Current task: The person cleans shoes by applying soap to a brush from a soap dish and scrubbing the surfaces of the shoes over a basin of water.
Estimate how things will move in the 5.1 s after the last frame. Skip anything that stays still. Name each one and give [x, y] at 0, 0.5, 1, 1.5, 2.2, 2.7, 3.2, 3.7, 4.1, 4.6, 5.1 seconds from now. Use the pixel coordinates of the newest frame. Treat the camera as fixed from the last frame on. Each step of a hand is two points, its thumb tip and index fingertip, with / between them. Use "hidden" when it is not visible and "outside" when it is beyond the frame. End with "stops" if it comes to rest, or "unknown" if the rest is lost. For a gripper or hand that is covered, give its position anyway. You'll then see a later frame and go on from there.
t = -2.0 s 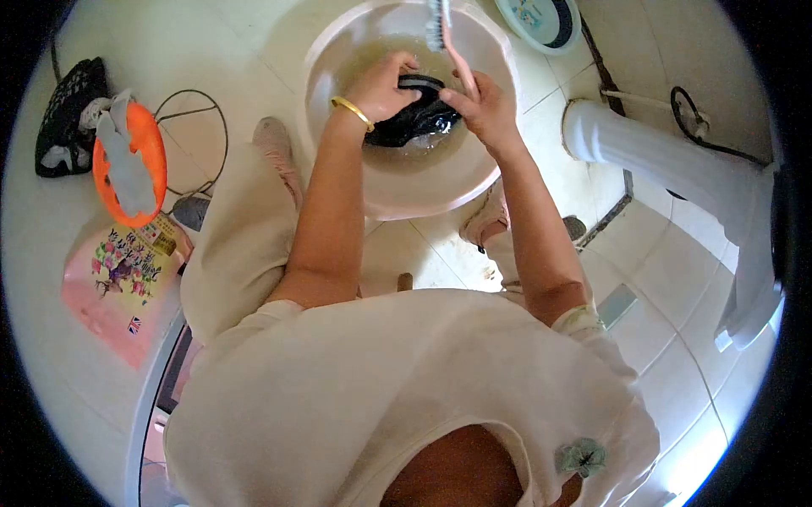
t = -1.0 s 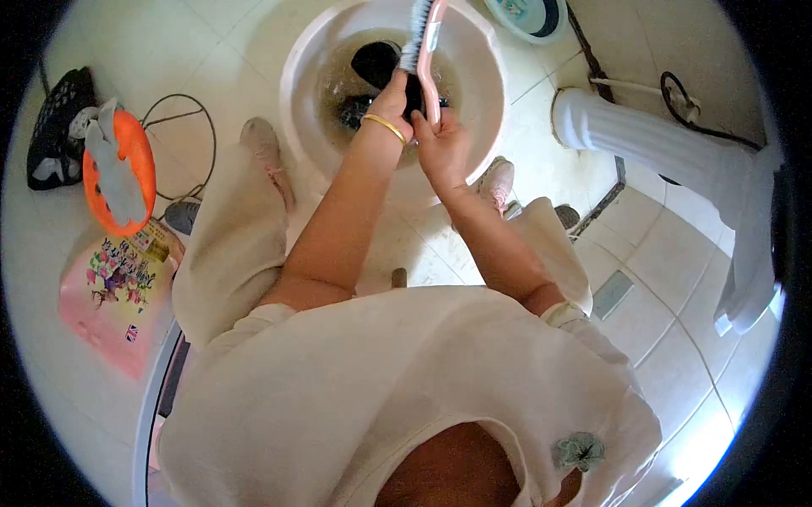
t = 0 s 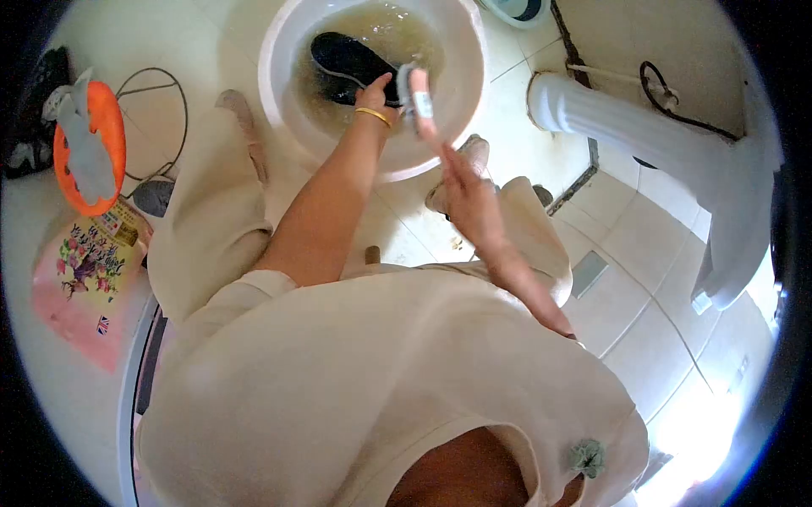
pink scrubbing brush: [426, 122] [432, 131] [422, 110] [417, 70] [415, 116] [425, 89] [410, 63] [425, 104] [421, 99] [436, 127] [464, 187]
black shoe with gray sole edge: [358, 65] [359, 64] [355, 62] [359, 62] [355, 66] [358, 65] [357, 60] [351, 67] [356, 68] [359, 72] [357, 85]
left hand: [388, 75]/[379, 77] [392, 81]/[383, 73] [390, 69]/[385, 65] [382, 68]/[387, 67] [385, 74]/[391, 73] [384, 73]/[390, 72] [375, 64]/[382, 62] [373, 80]/[377, 78] [372, 83]/[378, 77] [378, 85]/[379, 81] [368, 86]/[376, 84]
right hand: [451, 175]/[449, 143] [438, 179]/[442, 144] [440, 157]/[440, 122] [431, 90]/[427, 78] [428, 166]/[432, 137] [433, 140]/[438, 111] [427, 84]/[426, 72] [459, 138]/[460, 120] [449, 132]/[448, 116] [447, 159]/[452, 140] [606, 257]/[612, 242]

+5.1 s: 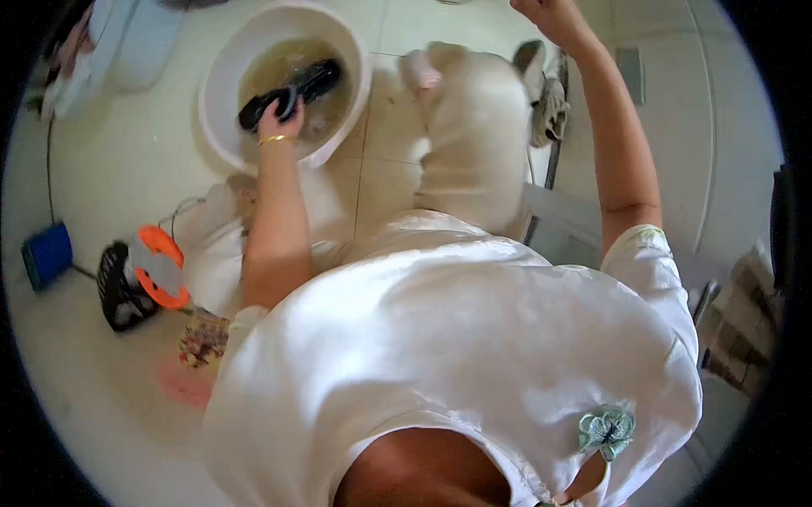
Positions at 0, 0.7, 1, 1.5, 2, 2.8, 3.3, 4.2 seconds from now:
pink scrubbing brush: [409, 93] [495, 119] [502, 119] [524, 98] [351, 39] [304, 120] [298, 83] [294, 96]
black shoe with gray sole edge: [270, 106] [275, 106] [273, 110] [275, 99] [263, 85] [252, 95] [250, 94] [256, 80]
left hand: [275, 101]/[283, 95] [270, 101]/[282, 94] [266, 105]/[276, 96] [274, 93]/[280, 84] [282, 77]/[285, 69] [279, 81]/[270, 89] [276, 78]/[267, 82] [274, 77]/[277, 70]
right hand: [517, 1]/outside [498, 134]/[498, 132] [513, 131]/[513, 133] [543, 117]/[536, 118] [422, 53]/[411, 34] [341, 135]/[325, 114] [331, 101]/[320, 82] [340, 118]/[319, 92]

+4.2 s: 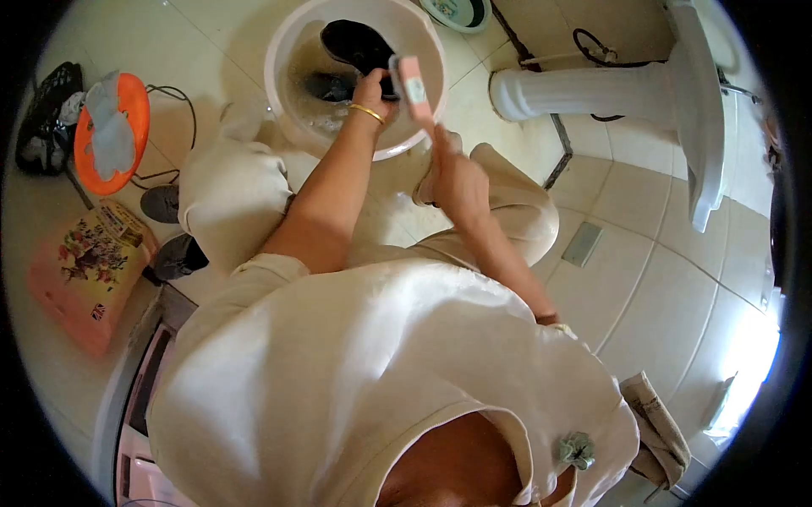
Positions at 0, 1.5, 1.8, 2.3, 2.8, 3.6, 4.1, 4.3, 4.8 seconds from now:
pink scrubbing brush: [420, 109] [439, 85] [445, 78] [448, 85] [435, 110] [492, 46] [537, 40] [546, 41] [526, 23]
black shoe with gray sole edge: [364, 53] [398, 54] [405, 55] [403, 57] [403, 57] [427, 50] [481, 45] [495, 39] [461, 32]
left hand: [382, 67]/[386, 64] [393, 74]/[399, 74] [398, 77]/[406, 77] [392, 77]/[402, 78] [387, 77]/[397, 79] [405, 78]/[419, 79] [453, 83]/[470, 63] [484, 62]/[483, 38] [472, 21]/[450, 7]
right hand: [439, 158]/[441, 126] [453, 129]/[456, 104] [459, 119]/[463, 96] [461, 126]/[464, 104] [460, 160]/[459, 133] [502, 81]/[496, 63] [514, 39]/[513, 46] [525, 33]/[526, 38] [519, 17]/[504, 24]

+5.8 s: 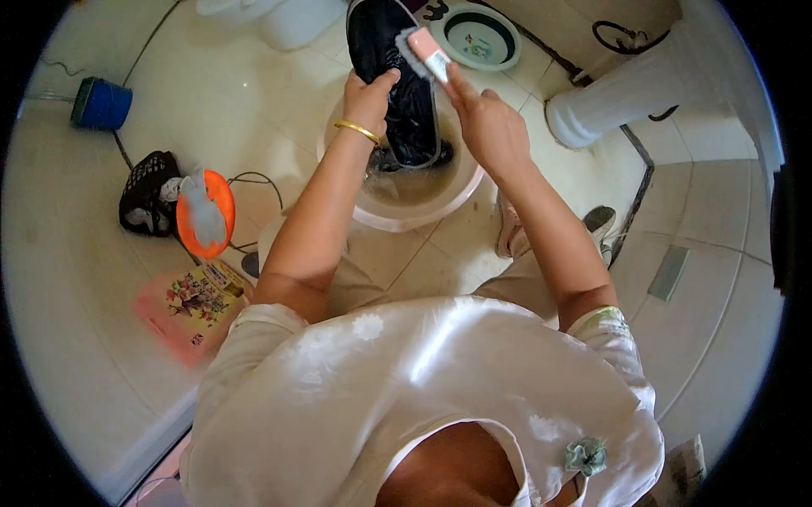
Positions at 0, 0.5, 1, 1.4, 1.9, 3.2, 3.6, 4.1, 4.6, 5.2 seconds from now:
pink scrubbing brush: [443, 72] [456, 73] [453, 95] [462, 76] [499, 63] [462, 67] [448, 81] [447, 86] [461, 93] [456, 105]
black shoe with gray sole edge: [397, 81] [405, 88] [406, 93] [419, 93] [439, 89] [418, 101] [418, 112] [418, 112] [407, 80] [400, 75]
left hand: [394, 71]/[384, 58] [407, 77]/[404, 63] [406, 80]/[405, 63] [424, 87]/[420, 66] [446, 98]/[439, 75] [407, 67]/[405, 57] [410, 72]/[403, 61] [411, 73]/[405, 65] [383, 54]/[385, 42] [359, 48]/[377, 40]
right hand: [455, 100]/[454, 69] [472, 104]/[464, 73] [475, 124]/[467, 92] [486, 109]/[479, 74] [478, 73]/[492, 51] [474, 81]/[473, 64] [450, 99]/[466, 75] [452, 99]/[463, 76] [461, 103]/[460, 102] [456, 115]/[450, 118]

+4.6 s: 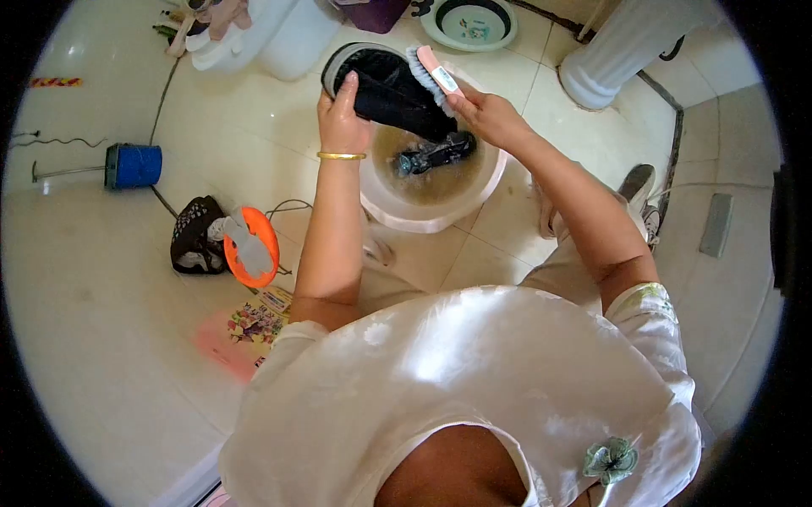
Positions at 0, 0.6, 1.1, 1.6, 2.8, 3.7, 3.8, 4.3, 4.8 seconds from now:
pink scrubbing brush: [449, 86] [448, 100] [448, 105] [467, 83] [438, 82] [459, 68] [443, 110] [452, 69] [460, 35]
black shoe with gray sole edge: [387, 91] [381, 87] [373, 89] [372, 95] [386, 95] [407, 95] [402, 93] [402, 90] [428, 90]
left hand: [355, 74]/[355, 60] [333, 74]/[349, 60] [318, 77]/[335, 63] [301, 79]/[317, 64] [387, 91]/[389, 79] [413, 102]/[412, 85] [405, 100]/[403, 81] [410, 102]/[409, 81] [432, 109]/[429, 84]
right hand: [449, 97]/[453, 95] [448, 110]/[448, 113] [446, 118]/[446, 120] [461, 108]/[471, 109] [460, 99]/[446, 66] [476, 92]/[468, 60] [464, 131]/[452, 100] [469, 95]/[464, 64] [471, 59]/[469, 30]

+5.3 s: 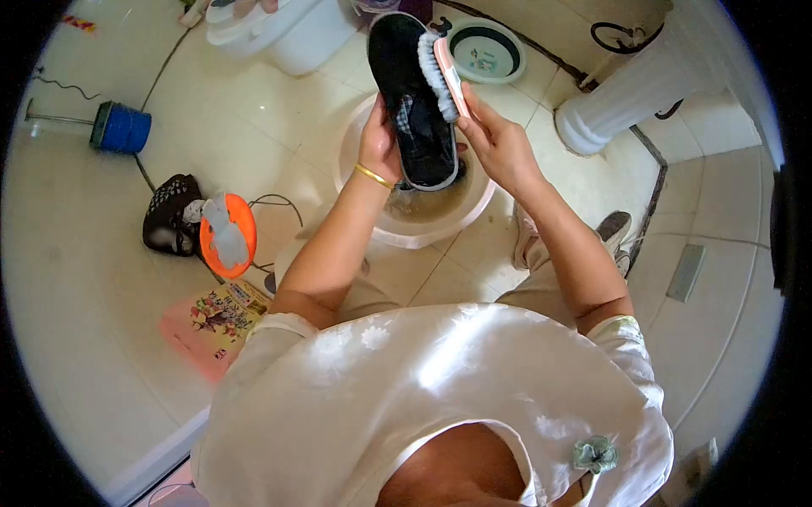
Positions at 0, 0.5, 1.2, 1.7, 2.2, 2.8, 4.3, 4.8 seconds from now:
pink scrubbing brush: [455, 94] [464, 85] [462, 81] [481, 68] [451, 109] [479, 74] [449, 132] [441, 135]
black shoe with gray sole edge: [414, 101] [408, 105] [437, 137] [441, 137] [427, 130] [437, 131] [401, 130] [395, 126]
left hand: [381, 89]/[428, 82] [416, 110]/[428, 93] [438, 155]/[453, 128] [440, 160]/[460, 132] [424, 151]/[447, 120] [430, 149]/[456, 123] [378, 97]/[403, 98] [383, 105]/[407, 102]
right hand: [460, 124]/[463, 91] [470, 117]/[472, 83] [477, 106]/[478, 75] [487, 95]/[490, 65] [463, 139]/[462, 101] [489, 98]/[493, 70] [464, 158]/[461, 126] [462, 160]/[455, 123]

